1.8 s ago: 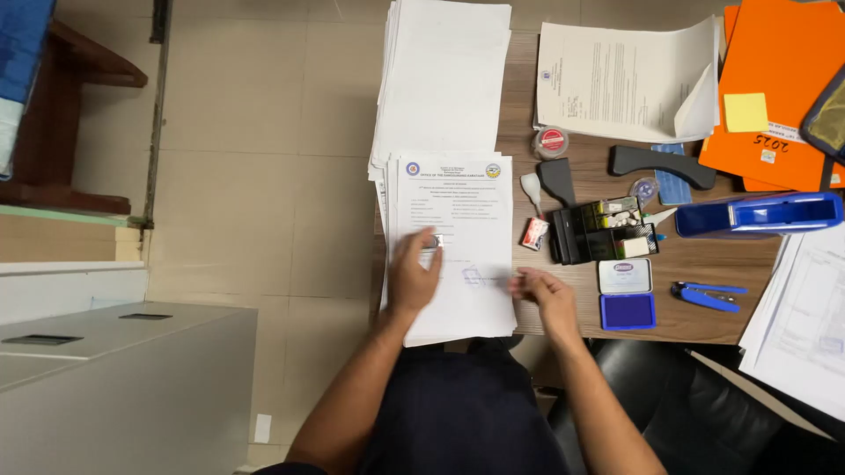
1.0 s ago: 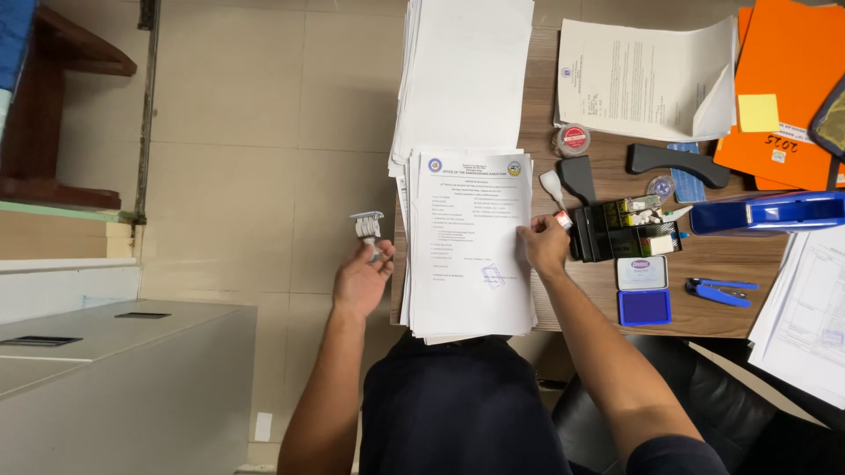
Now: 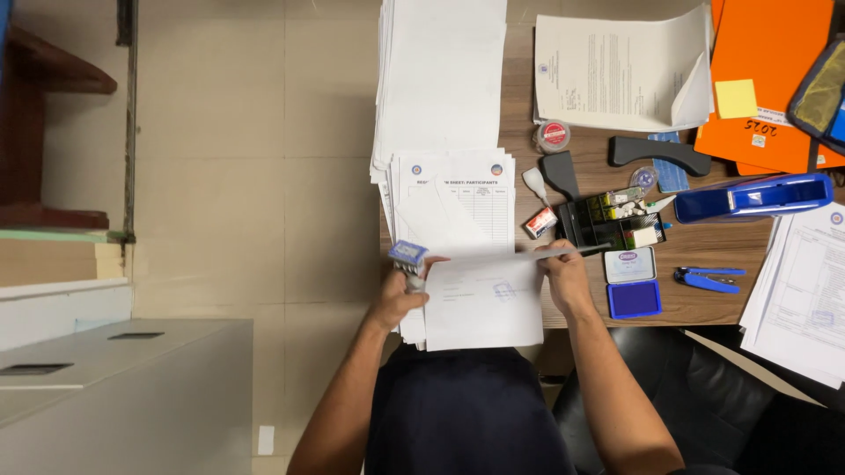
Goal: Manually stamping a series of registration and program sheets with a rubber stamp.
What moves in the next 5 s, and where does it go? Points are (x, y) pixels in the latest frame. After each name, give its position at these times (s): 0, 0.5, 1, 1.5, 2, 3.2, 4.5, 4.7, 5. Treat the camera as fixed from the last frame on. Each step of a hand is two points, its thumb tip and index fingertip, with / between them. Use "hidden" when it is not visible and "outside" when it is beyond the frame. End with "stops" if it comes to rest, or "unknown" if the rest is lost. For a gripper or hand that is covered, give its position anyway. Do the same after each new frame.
grey and blue rubber stamp: (409, 261) (433, 225) (748, 215) outside (811, 290) (421, 264) (488, 261) (575, 278) (674, 299)
printed program sheet with letterhead: (486, 270) (521, 237) (716, 254) (804, 273) (789, 259) (801, 280) stops
torn stamped piece of paper: hidden hidden (462, 246) (462, 246) (462, 246) (453, 257) (489, 286) stops
left hand: (424, 298)/(442, 267) (474, 236)/(459, 240) (765, 236)/(760, 227) outside (821, 303)/(809, 291) (424, 281)/(418, 285) (467, 256)/(478, 263) (560, 275)/(556, 268) (680, 305)/(664, 300)
right hand: (540, 259)/(548, 253) (575, 292)/(566, 277) (759, 333)/(752, 318) (842, 355)/(841, 348) (841, 329)/outside (500, 267)/(515, 270) (542, 273)/(539, 255) (582, 281)/(573, 279) (714, 300)/(717, 296)

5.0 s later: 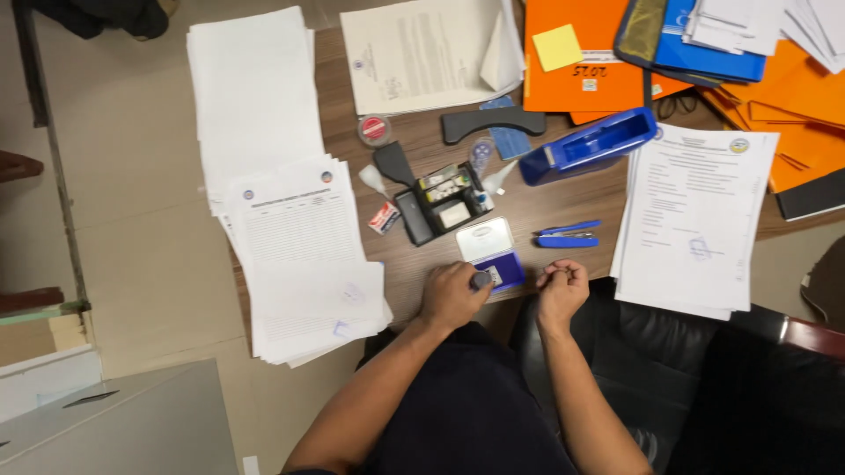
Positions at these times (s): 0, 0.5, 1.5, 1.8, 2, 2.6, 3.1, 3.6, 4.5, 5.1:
grey and blue rubber stamp: (485, 278) (425, 288) (314, 305) (297, 297) (284, 291) (238, 271) (493, 293) (657, 305) (588, 265) (343, 281)
torn stamped piece of paper: (333, 290) (333, 290) (333, 290) (333, 290) (327, 297) (360, 272) (546, 326) (667, 343) (690, 226) (665, 231)
left hand: (491, 283)/(476, 281) (510, 272)/(506, 271) (311, 309)/(302, 305) (300, 319)/(299, 311) (296, 321)/(298, 311) (248, 290)/(243, 275) (496, 360)/(492, 325) (628, 336)/(651, 329) (579, 303)/(590, 293) (357, 316)/(353, 298)
right hand: (559, 267)/(558, 262) (570, 266)/(566, 261) (392, 286)/(398, 269) (362, 291)/(375, 285) (365, 287)/(373, 283) (437, 284)/(438, 276) (595, 322)/(606, 325) (715, 322)/(712, 311) (712, 256)/(703, 258) (433, 292)/(437, 292)

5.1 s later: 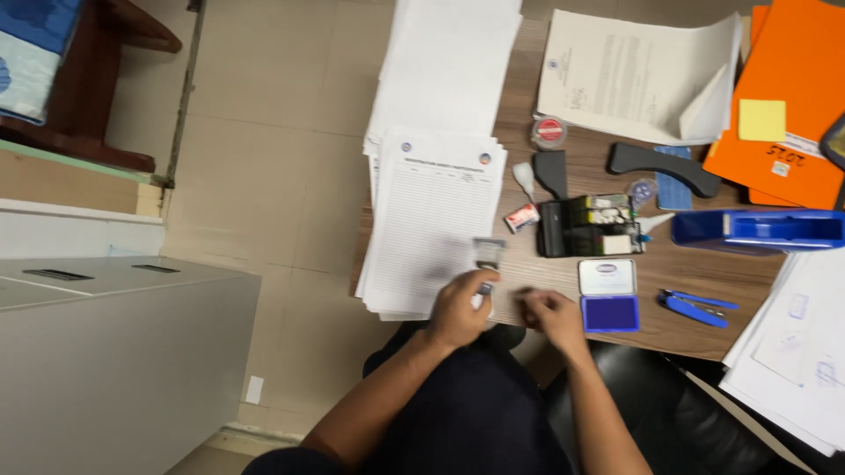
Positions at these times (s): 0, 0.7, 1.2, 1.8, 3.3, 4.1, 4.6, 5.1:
grey and blue rubber stamp: (488, 256) (341, 229) (356, 225) (345, 181) (772, 273) (789, 314) (734, 309) (424, 215)
participants registration sheet: (433, 227) (456, 245) (459, 307) (430, 231) (774, 327) (782, 321) (808, 344) (808, 344)
left hand: (487, 292)/(495, 275) (355, 256)/(350, 241) (357, 267)/(358, 238) (360, 208)/(350, 196) (752, 323)/(764, 300) (781, 349)/(788, 336) (716, 350)/(727, 336) (441, 252)/(436, 235)
right hand: (529, 298)/(529, 300) (499, 257)/(501, 252) (484, 278)/(489, 279) (467, 248)/(466, 231) (792, 404)/(803, 394) (844, 405)/outside (752, 355)/(752, 352) (481, 255)/(492, 246)

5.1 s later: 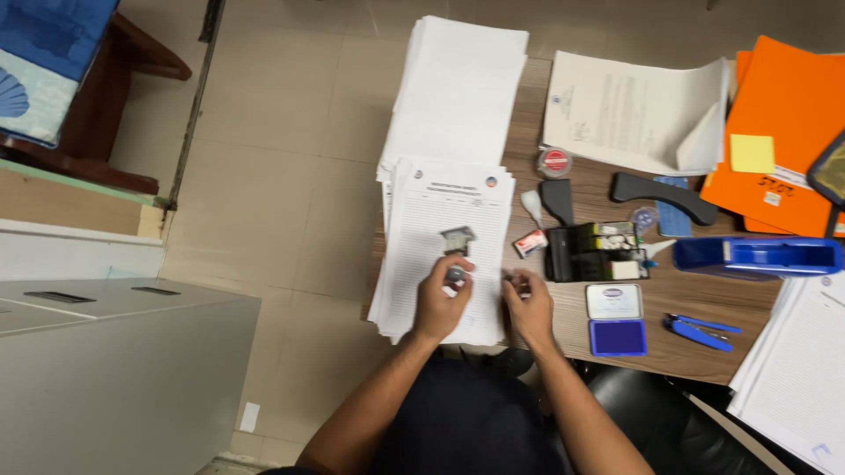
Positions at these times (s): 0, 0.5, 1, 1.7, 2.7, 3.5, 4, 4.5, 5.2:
grey and blue rubber stamp: (457, 245) (362, 238) (361, 223) (496, 219) outside (827, 380) (562, 314) (423, 289) (429, 269)
teachers/staff registration sheet: (442, 251) (445, 253) (482, 249) (582, 235) (827, 370) stops
left hand: (473, 282)/(469, 265) (385, 269)/(374, 245) (385, 252)/(374, 232) (509, 250)/(498, 241) outside (830, 415)/(822, 393) (557, 305)/(553, 292) (407, 264)/(409, 270) (407, 250)/(429, 259)
right hand: (505, 283)/(515, 274) (482, 262)/(494, 263) (524, 266)/(523, 256) (620, 305)/(621, 275) outside (828, 404)/(830, 398) (578, 326)/(577, 317) (492, 281)/(509, 252) (519, 293)/(526, 274)

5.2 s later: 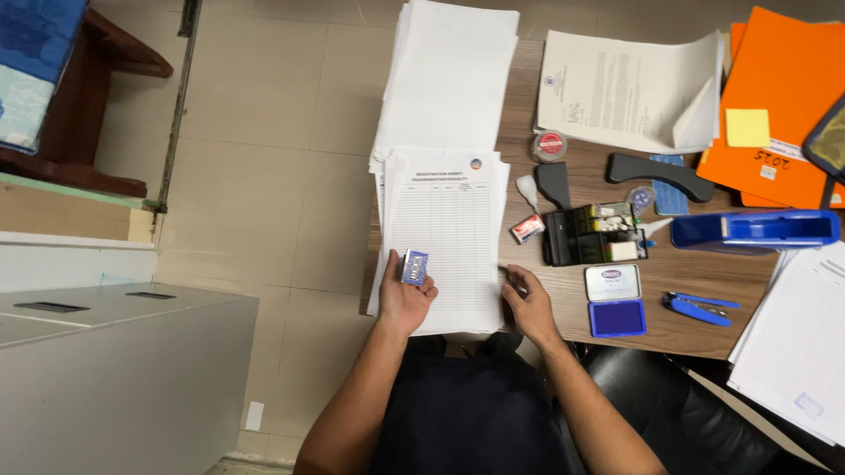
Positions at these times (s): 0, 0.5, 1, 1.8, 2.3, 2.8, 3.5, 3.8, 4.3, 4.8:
grey and blue rubber stamp: (415, 269) (608, 313) (603, 307) (593, 296) (532, 291) (475, 287) (395, 233) (418, 237) (576, 246) (770, 265)
teachers/staff registration sheet: (442, 240) (442, 240) (442, 240) (442, 240) (442, 240) (442, 240) (484, 251) (513, 268) (665, 308) (796, 396)
blue ink pad with open lid: (615, 301) (635, 297) (662, 300) (636, 298) (627, 305) stops
left hand: (392, 252)/(414, 260) (595, 297)/(593, 303) (667, 322)/(665, 321) (598, 300)/(585, 290) (504, 306)/(499, 301) (476, 290)/(465, 286) (389, 246)/(407, 242) (429, 248)/(437, 258) (611, 286)/(595, 253) (790, 317)/(771, 292)
right hand: (505, 287)/(511, 268) (652, 322)/(646, 317) (697, 335)/(696, 326) (669, 316)/(670, 310) (539, 278)/(539, 272) (497, 260)/(514, 257) (536, 271)/(541, 250) (560, 280)/(557, 262) (747, 362)/(736, 327) outside

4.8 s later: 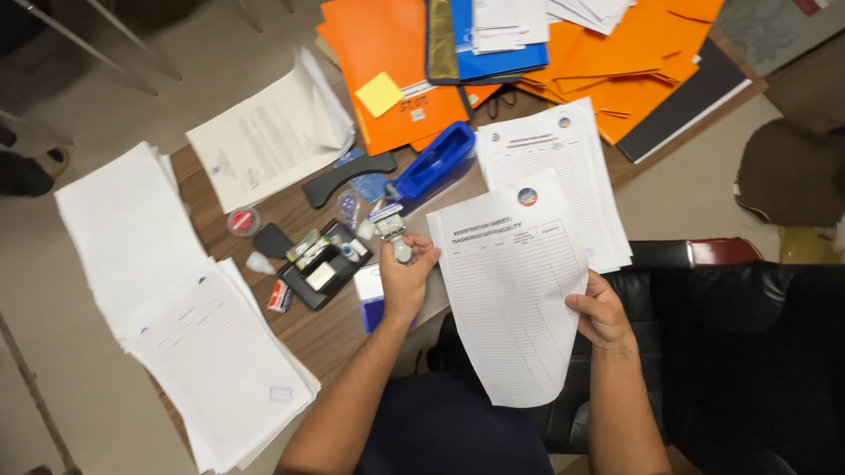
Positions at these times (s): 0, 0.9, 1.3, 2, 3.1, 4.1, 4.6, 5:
grey and blue rubber stamp: (391, 227) (495, 197) (496, 192) (498, 192) (503, 192) (478, 196) (464, 253) (355, 322)
teachers/staff registration sheet: (512, 289) (585, 276) (585, 289) (586, 287) (579, 259) (575, 214) (588, 188) (588, 188)
blue ink pad with open lid: (372, 298) (372, 298) (372, 298) (372, 298) (372, 298) (372, 298) (372, 298) (412, 293)
left hand: (435, 251)/(412, 242) (528, 224)/(510, 215) (521, 225)/(511, 214) (532, 223)/(510, 210) (532, 225)/(514, 218) (500, 215)/(491, 212) (466, 275)/(473, 275) (359, 338)/(363, 338)
right hand: (571, 299)/(559, 269) (636, 289)/(631, 270) (644, 283)/(638, 273) (642, 277)/(638, 267) (628, 262)/(627, 251) (622, 201)/(624, 198) (513, 240)/(513, 235) (395, 336)/(399, 333)

